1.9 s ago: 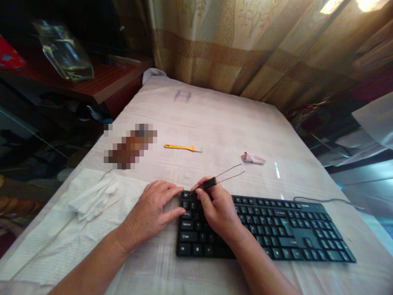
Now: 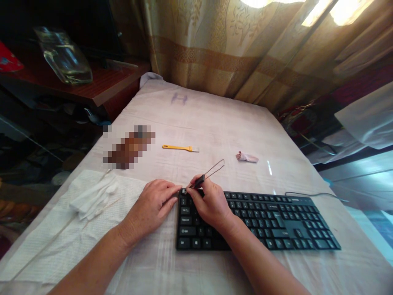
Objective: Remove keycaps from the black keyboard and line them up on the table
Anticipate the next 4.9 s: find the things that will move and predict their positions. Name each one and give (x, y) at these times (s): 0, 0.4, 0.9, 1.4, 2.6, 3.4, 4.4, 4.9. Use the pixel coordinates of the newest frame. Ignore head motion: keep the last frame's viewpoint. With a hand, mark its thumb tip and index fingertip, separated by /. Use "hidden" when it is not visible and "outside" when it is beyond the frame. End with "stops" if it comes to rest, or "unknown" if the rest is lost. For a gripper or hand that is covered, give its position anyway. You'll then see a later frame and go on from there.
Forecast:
wire keycap puller with black handle: (200, 181) (207, 173) (205, 160) (193, 161) (258, 137) (318, 147) (311, 142) (297, 138)
small yellow brush: (181, 147) (181, 147) (181, 147) (181, 147) (173, 147) hidden (152, 156) (152, 156)
small pink cloth: (247, 157) (247, 157) (247, 157) (247, 157) (247, 157) (247, 157) (148, 162) (149, 162)
black keycap: (184, 191) (185, 188) (188, 175) (183, 173) (238, 146) (286, 149) (279, 149) (267, 149)
left hand: (176, 197)/(184, 189) (177, 198)/(184, 189) (174, 190)/(179, 188) (171, 189)/(177, 189) (173, 150)/(173, 150) (204, 150)/(202, 147) (144, 165)/(143, 164) (153, 168)/(151, 157)
right hand: (189, 188)/(190, 185) (193, 183)/(196, 179) (193, 169)/(196, 165) (186, 171)/(187, 167) (241, 142)/(244, 141) (300, 145)/(296, 147) (292, 146)/(287, 144) (277, 146)/(276, 142)

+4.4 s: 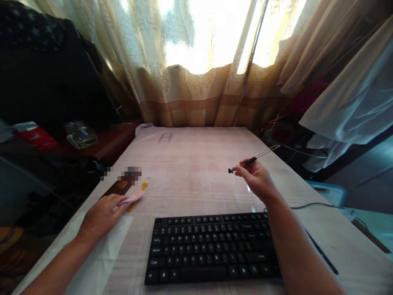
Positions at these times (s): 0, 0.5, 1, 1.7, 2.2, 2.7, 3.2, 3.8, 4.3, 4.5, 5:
wire keycap puller with black handle: (251, 161) (235, 160) (192, 153) (170, 158) (171, 158) (175, 156) (173, 156) (185, 164) (233, 188) (286, 191) (314, 207)
small pink cloth: (131, 199) (133, 199) (122, 205) stops
black keycap: (230, 170) (217, 172) (181, 163) (164, 167) stops
left hand: (126, 203)/(128, 201) (135, 204)/(135, 195) (146, 198)/(151, 188) (154, 195)/(159, 192) (154, 196)/(160, 193) (154, 196)/(160, 192) (154, 195)/(160, 192) (156, 195)/(160, 193) (156, 202)/(159, 201) (153, 210)/(155, 211) (150, 227)/(153, 224)
right hand: (234, 166)/(240, 164) (219, 169)/(227, 165) (184, 160)/(186, 157) (167, 165)/(167, 162) (167, 165)/(167, 162) (168, 162)/(171, 159) (167, 161)/(170, 159) (177, 171)/(181, 168) (219, 193)/(226, 188) (260, 191)/(273, 190) (285, 200)/(296, 202)

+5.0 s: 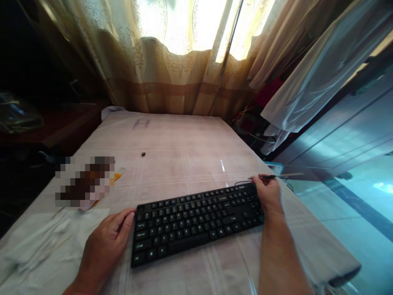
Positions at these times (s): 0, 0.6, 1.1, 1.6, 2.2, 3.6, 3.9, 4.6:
wire keycap puller with black handle: (269, 177) (253, 172) (178, 177) (164, 194) (160, 199) (165, 188) (165, 185) (176, 176)
left hand: (132, 215)/(134, 212) (123, 206)/(129, 203) (136, 184)/(141, 183) (135, 184)/(141, 184) (135, 184)/(142, 184) stops
right hand: (251, 174)/(258, 175) (234, 173)/(242, 172) (164, 185)/(168, 181) (155, 202)/(153, 199) (154, 204)/(151, 201) (156, 196)/(158, 196) (157, 196)/(159, 195) (178, 183)/(181, 185)

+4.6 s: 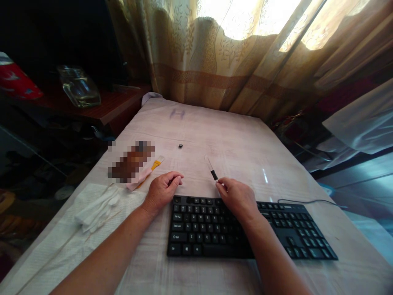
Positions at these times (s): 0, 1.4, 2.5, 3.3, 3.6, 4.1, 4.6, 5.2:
black keycap: hidden (188, 166) (186, 170) (186, 169) (185, 167) (183, 166) (185, 164) (187, 146)
left hand: (180, 178)/(182, 179) (174, 173)/(177, 174) stops
right hand: (218, 184)/(218, 186) (189, 169)/(188, 166) (189, 171)/(188, 168) (189, 170)/(187, 166) (189, 165)/(186, 167) (184, 168)/(183, 169) (186, 167)/(186, 165) (189, 148)/(186, 146)

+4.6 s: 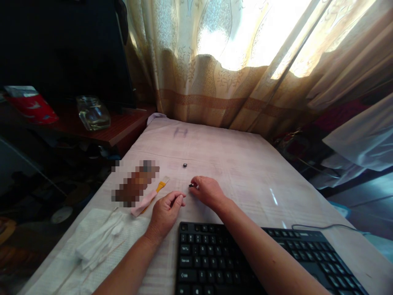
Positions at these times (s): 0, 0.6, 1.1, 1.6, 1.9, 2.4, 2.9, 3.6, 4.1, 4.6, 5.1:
wire keycap puller with black handle: hidden (220, 206) (220, 206) (220, 206) (220, 206) (220, 206) (220, 206) (223, 202) (241, 199) (225, 217) (223, 223)
black keycap: (191, 185) (192, 166) stops
right hand: (192, 188)/(191, 185) (194, 167)/(191, 165) (192, 166)/(189, 166) (191, 166)/(189, 165) (191, 167)/(189, 164) (203, 171)/(201, 168) (221, 195)/(220, 195) (229, 209)/(230, 211) (233, 206)/(231, 201) (217, 224)/(216, 217) (216, 228)/(213, 221)

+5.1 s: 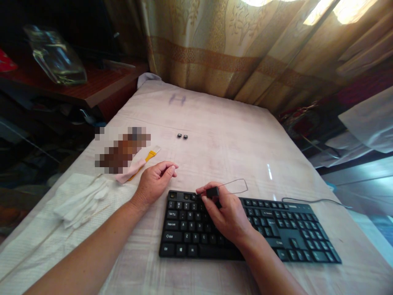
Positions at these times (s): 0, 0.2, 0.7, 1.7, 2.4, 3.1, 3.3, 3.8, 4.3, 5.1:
wire keycap puller with black handle: (212, 193) (212, 192) (211, 191) (217, 190) (204, 188) (205, 185) (204, 182) (196, 183) (205, 185) (207, 182)
left hand: (174, 167)/(177, 168) (174, 167)/(177, 168) (174, 167)/(177, 168) (174, 167)/(177, 168) (174, 167)/(177, 168) (175, 168)/(178, 168) (174, 168)/(178, 170) (175, 171)/(179, 172) (175, 170)/(178, 171) (182, 182)/(181, 184)
right hand: (205, 197)/(202, 190) (206, 197)/(202, 191) (205, 195)/(202, 189) (207, 192)/(204, 191) (197, 194)/(193, 192) (191, 190)/(193, 193) (191, 190)/(192, 194) (187, 193)/(191, 197) (192, 191)/(193, 196) (198, 184)/(197, 190)

